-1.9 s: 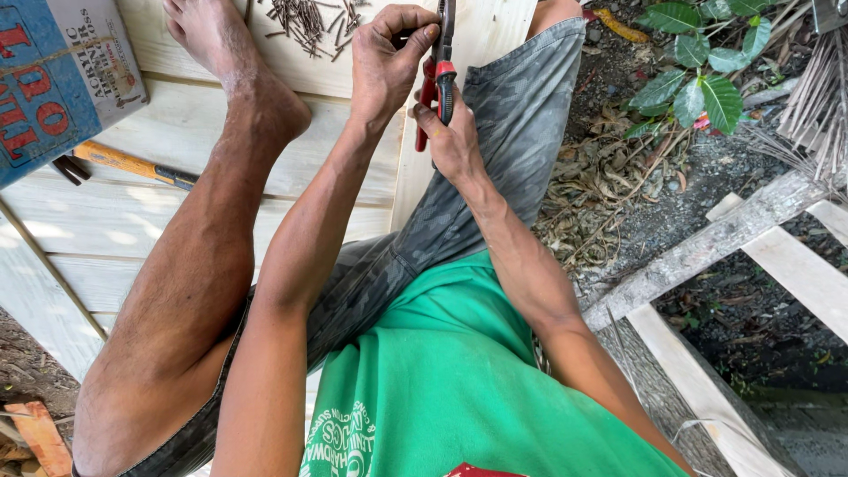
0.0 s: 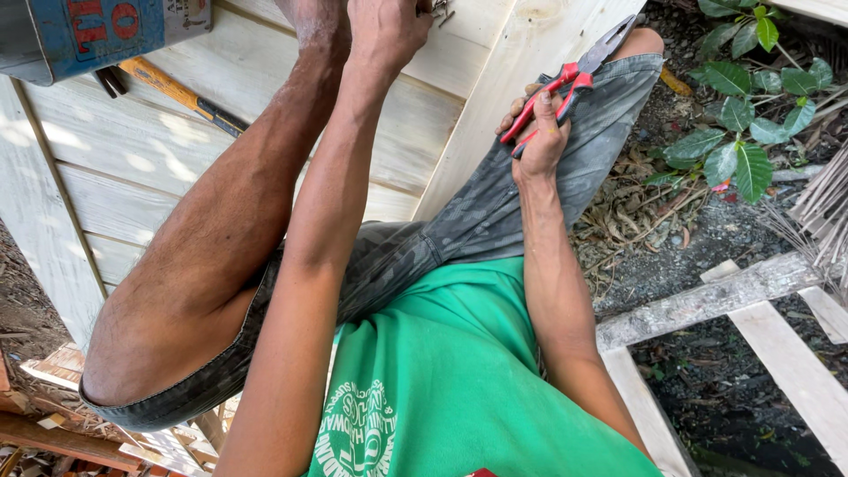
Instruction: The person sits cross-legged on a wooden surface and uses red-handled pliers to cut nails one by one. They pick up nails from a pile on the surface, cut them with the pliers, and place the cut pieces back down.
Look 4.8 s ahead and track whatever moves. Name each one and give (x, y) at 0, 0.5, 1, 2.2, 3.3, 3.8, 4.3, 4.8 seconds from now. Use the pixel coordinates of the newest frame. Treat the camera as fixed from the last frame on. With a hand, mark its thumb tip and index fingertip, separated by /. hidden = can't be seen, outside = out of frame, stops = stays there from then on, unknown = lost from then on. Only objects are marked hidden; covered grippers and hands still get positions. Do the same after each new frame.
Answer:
red-handled pliers: (570, 80) (577, 83) (588, 73) (529, 103) (605, 77) (734, 80) (713, 62) (653, 63)
left hand: (422, 12)/(420, 6) (437, 19)/(436, 7) (418, 19)/(421, 13) (517, 64)/(518, 55) (609, 28)/(607, 28) unknown
right hand: (550, 93)/(532, 92) (557, 95)/(538, 93) (565, 86)/(547, 83) (506, 138)/(512, 109) (577, 97)/(569, 91) (702, 94)/(668, 94) (693, 88)/(674, 45) (636, 88)/(623, 46)

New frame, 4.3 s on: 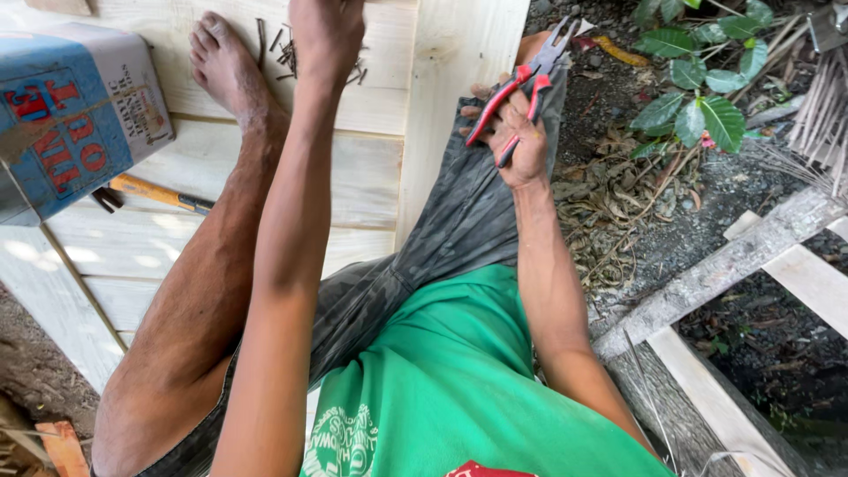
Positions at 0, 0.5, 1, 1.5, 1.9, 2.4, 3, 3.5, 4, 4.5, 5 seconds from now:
red-handled pliers: (527, 80) (486, 92) (483, 88) (473, 103) (428, 112) (428, 105) (439, 108) (475, 102) (446, 100) (403, 108) (406, 112)
small rusty nail: hidden hidden hidden (363, 66) (420, 81) (416, 77) (430, 78) hidden hidden hidden hidden
left hand: (350, 6)/(343, 4) (333, 97)/(325, 92) (343, 89)/(333, 89) (360, 75)/(354, 74) (414, 80)/(417, 73) (415, 78)/(415, 71) (429, 82)/(433, 77) unknown
right hand: (515, 105)/(499, 73) (476, 116)/(464, 84) (471, 118)/(461, 85) (452, 132)/(456, 99) (410, 151)/(416, 120) (412, 146)/(420, 109) (419, 133)/(426, 115) (461, 118)/(450, 119) (425, 121)/(418, 113) (392, 137)/(389, 113) (393, 140)/(392, 116)

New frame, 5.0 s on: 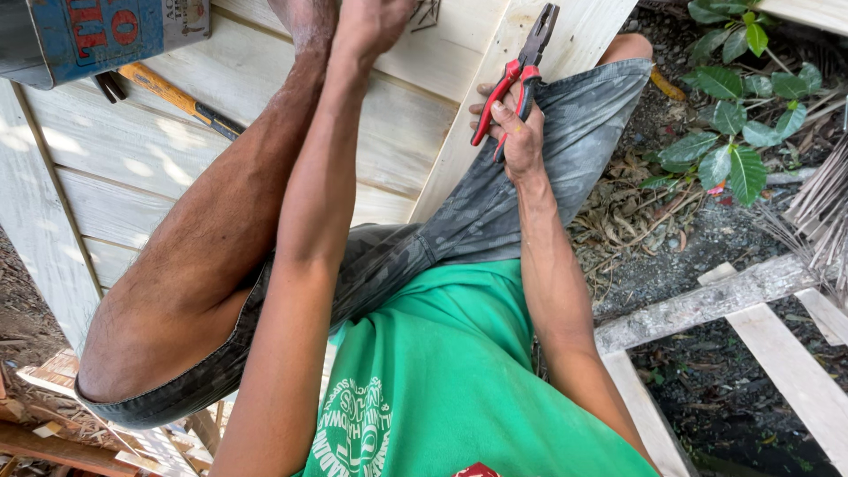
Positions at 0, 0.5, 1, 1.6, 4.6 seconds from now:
red-handled pliers: (519, 76) (495, 81) (507, 72) (510, 75) (565, 91)
left hand: outside (462, 23)/(459, 18) (513, 26)/(511, 26) (516, 38)/(518, 30) unknown
right hand: (497, 103)/(498, 76) (480, 118)/(484, 85) (483, 105)/(486, 82) (487, 100)/(494, 82) (535, 97)/(545, 81)

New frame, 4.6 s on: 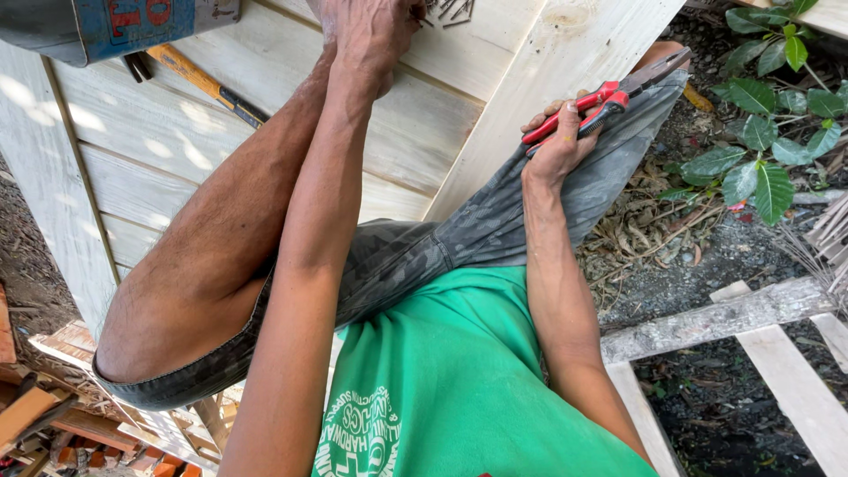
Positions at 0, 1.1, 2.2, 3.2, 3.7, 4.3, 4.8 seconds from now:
red-handled pliers: (607, 99) (518, 91) (555, 87) (663, 80) (626, 85) (619, 100) (561, 99)
small rusty nail: hidden (523, 49) (558, 57) hidden hidden hidden hidden
right hand: (574, 104)/(586, 87) (500, 123)/(506, 92) (515, 114)/(547, 87) (635, 93)/(632, 80) (600, 101)/(597, 86) (597, 111)/(587, 98) (540, 123)/(540, 104)

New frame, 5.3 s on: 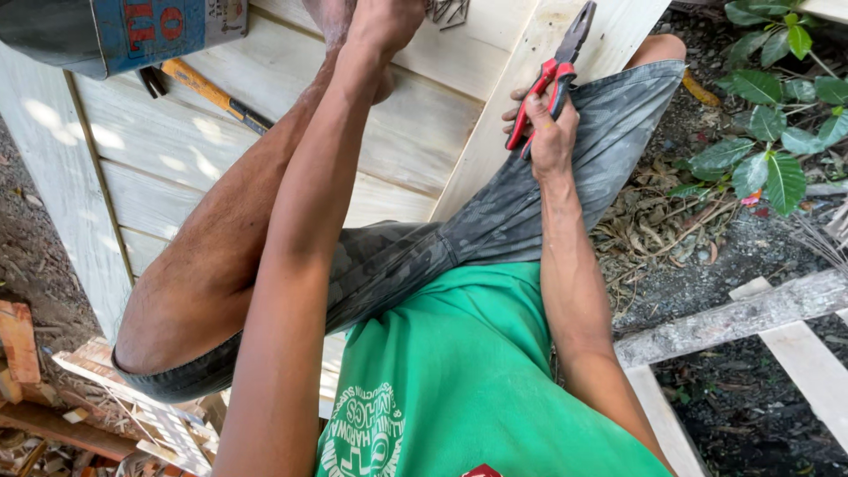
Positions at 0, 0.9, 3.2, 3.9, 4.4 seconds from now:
red-handled pliers: (554, 74) (514, 92) (635, 73) (570, 97) (562, 88)
left hand: outside (498, 59)/(484, 28) (405, 10)/outside (424, 22)/(424, 17) (511, 15)/(507, 3)
right hand: (532, 95)/(528, 82) (501, 123)/(515, 87) (610, 87)/(588, 84) (550, 124)/(543, 99) (539, 121)/(538, 96)

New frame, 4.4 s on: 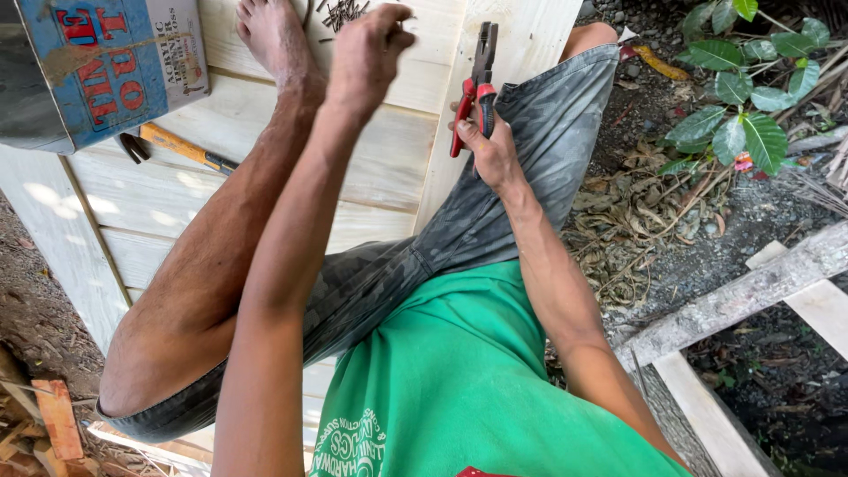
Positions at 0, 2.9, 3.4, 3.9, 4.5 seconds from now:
red-handled pliers: (477, 87) (485, 61) (490, 55) (487, 70) (448, 97)
left hand: (411, 31)/(405, 21) (321, 37)/(319, 30) unknown
right hand: (461, 120)/(460, 98) (474, 79)/(466, 80) (477, 71)/(466, 76) (470, 90)/(462, 90) (432, 131)/(440, 104)

